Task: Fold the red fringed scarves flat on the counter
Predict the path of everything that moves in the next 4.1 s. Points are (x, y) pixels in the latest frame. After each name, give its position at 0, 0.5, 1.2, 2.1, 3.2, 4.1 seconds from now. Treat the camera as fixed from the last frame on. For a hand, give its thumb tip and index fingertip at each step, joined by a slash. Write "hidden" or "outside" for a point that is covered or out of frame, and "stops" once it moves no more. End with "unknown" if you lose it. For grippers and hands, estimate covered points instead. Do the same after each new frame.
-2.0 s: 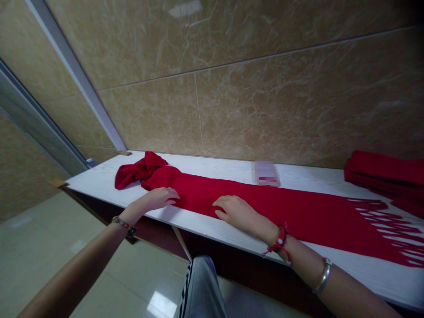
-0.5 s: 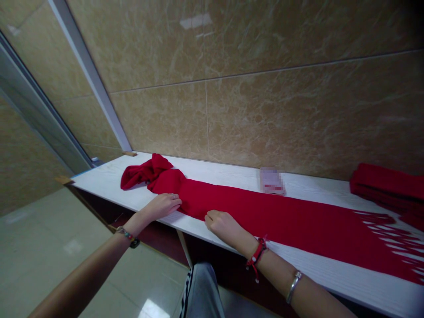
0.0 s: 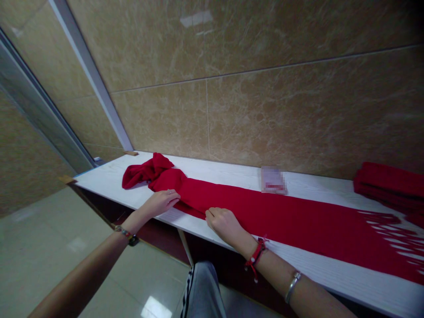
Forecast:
long red fringed scarf: (250, 211) (250, 212) (256, 211) (259, 211) (253, 208) (254, 206)
left hand: (177, 200)/(179, 201) (175, 210)/(178, 212) (202, 205)/(205, 193) (203, 200)/(209, 194) (196, 191)/(193, 189) (195, 192)/(189, 189)
right hand: (209, 219)/(208, 219) (212, 225)/(212, 228) (214, 231)/(212, 210) (223, 231)/(213, 217) unknown

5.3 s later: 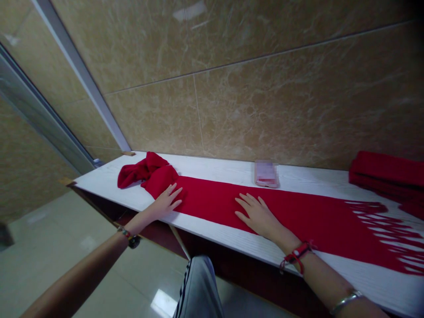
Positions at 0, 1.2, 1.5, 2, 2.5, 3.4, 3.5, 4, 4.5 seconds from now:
left hand: (180, 201)/(184, 193) (169, 209)/(172, 212) (170, 208)/(172, 211) (171, 207)/(180, 206) (175, 205)/(185, 202) (175, 206)/(180, 209) (174, 204)/(180, 206) (182, 216)/(192, 215) (184, 208)/(192, 210)
right hand: (237, 211)/(234, 200) (204, 224)/(203, 225) (204, 220)/(204, 222) (203, 220)/(202, 220) (205, 216)/(202, 213) (206, 223)/(205, 224) (208, 223)/(205, 223) stops

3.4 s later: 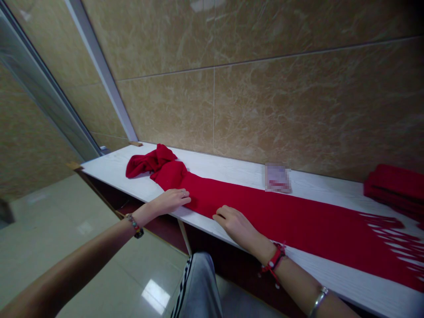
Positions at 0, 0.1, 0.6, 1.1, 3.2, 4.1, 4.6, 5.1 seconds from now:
left hand: (185, 201)/(189, 204) (183, 199)/(189, 202) (192, 212)/(202, 211) (194, 204)/(202, 207) (190, 196)/(194, 187) (181, 196)/(186, 197) (177, 200)/(180, 203) (185, 197)/(192, 196)
right hand: (217, 221)/(215, 222) (218, 221)/(215, 221) (220, 220)/(218, 222) (220, 219)/(218, 221) (223, 218)/(214, 218) (201, 204)/(200, 205) (197, 214)/(195, 213) (201, 217)/(192, 211)

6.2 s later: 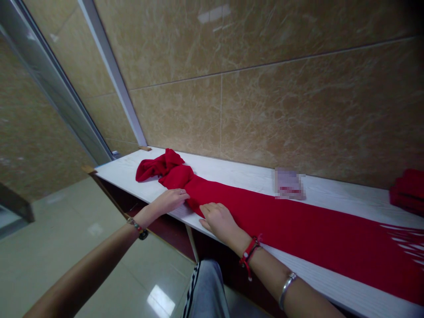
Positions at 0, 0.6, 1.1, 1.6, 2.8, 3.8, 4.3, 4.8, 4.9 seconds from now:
long red fringed scarf: (260, 216) (259, 217) (254, 212) (250, 204) (252, 202) (252, 206) (251, 209) (255, 213) (255, 211)
left hand: (184, 199)/(188, 200) (180, 207)/(193, 206) (183, 210)/(192, 208) (186, 202)/(189, 206) (185, 206)/(192, 206) stops
right hand: (201, 219)/(201, 212) (205, 220)/(199, 216) (205, 196)/(199, 197) (204, 193)/(196, 197) (204, 193)/(197, 185) (210, 194)/(204, 197) (210, 187)/(204, 190) (218, 190)/(214, 182) (207, 195)/(201, 184)

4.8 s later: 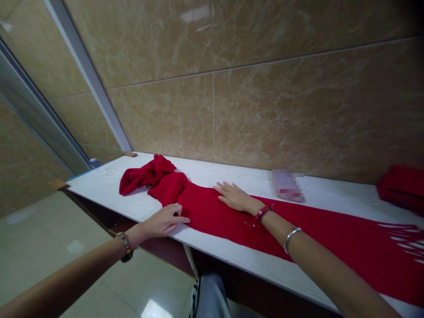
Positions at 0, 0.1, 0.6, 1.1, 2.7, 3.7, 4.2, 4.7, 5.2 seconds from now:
long red fringed scarf: (258, 223) (259, 221) (263, 222) (270, 219) (266, 220) (269, 222) (267, 222) stops
left hand: (180, 223)/(190, 222) (179, 223)/(190, 222) (184, 219)/(191, 220) (193, 220)/(206, 222) (198, 216)/(201, 211) unknown
right hand: (216, 199)/(211, 189) (205, 206)/(198, 194) (231, 213)/(224, 197) (247, 248)/(236, 231) (232, 243)/(225, 241) (232, 242)/(227, 241) (233, 233)/(229, 232) (213, 231)/(213, 233) (217, 238)/(214, 238)

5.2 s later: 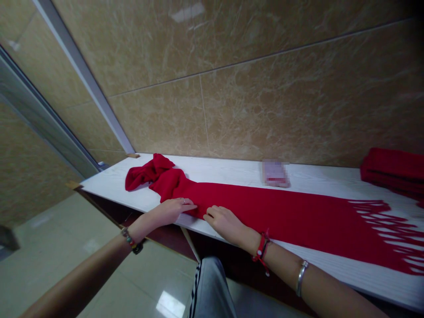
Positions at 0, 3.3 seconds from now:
long red fringed scarf: (250, 207) (244, 195)
right hand: (209, 220)/(207, 221) outside/(403, 231)

